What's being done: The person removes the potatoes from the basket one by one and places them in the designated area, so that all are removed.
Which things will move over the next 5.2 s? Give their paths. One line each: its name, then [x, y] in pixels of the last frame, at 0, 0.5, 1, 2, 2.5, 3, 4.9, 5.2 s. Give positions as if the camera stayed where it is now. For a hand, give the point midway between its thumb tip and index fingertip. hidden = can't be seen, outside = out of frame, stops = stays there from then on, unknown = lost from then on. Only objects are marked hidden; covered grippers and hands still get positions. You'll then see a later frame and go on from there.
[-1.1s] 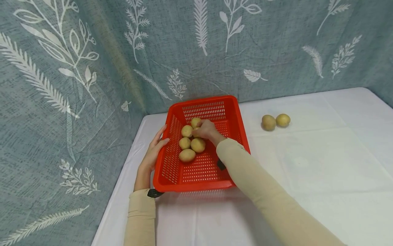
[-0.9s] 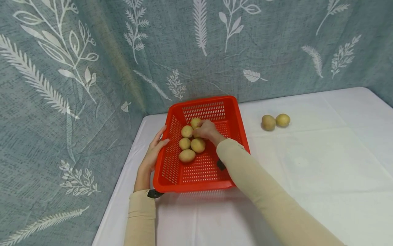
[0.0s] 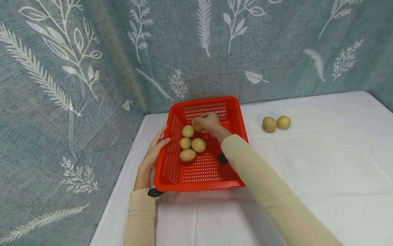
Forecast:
yellow-brown potato: [198, 124] [198, 110] [214, 102] [246, 92] [262, 92] [283, 98] [297, 119] [299, 120]
right hand: [189, 120] [189, 104] [204, 95] [234, 88] [251, 86] [271, 93] [287, 112] [291, 113]

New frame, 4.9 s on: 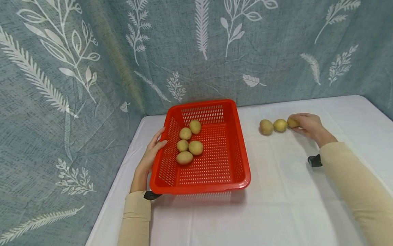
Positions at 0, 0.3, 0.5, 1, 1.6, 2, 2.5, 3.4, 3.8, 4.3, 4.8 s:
right hand: [283, 115] [288, 116] [288, 117] [283, 116] [285, 117] [289, 116] [294, 115] [308, 96] [300, 87] [275, 82] [254, 83]

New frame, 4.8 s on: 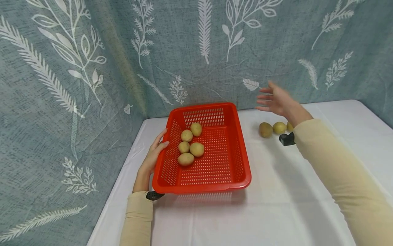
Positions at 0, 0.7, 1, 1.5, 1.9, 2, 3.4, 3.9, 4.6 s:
right hand: [254, 87] [218, 89] [205, 94] [193, 103] [186, 110] [185, 111] [186, 123] [188, 136] [185, 147]

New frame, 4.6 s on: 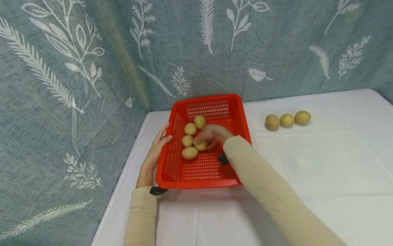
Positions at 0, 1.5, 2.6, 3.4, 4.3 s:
large yellow potato: [201, 143] [203, 132] [223, 104] [256, 93] [297, 95]
right hand: [188, 142] [192, 128] [212, 100] [244, 90] [281, 91]

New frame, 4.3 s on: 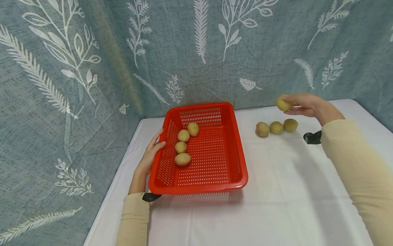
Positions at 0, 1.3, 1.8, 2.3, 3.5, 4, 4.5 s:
large yellow potato: [284, 103] hidden hidden hidden hidden [305, 123] [305, 123]

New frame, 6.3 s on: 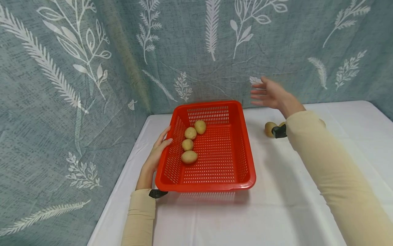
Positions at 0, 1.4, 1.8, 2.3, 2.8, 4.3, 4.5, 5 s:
right hand: [247, 83] [210, 95] [204, 100] [202, 103] [202, 110] [195, 122] [193, 124] [193, 126]

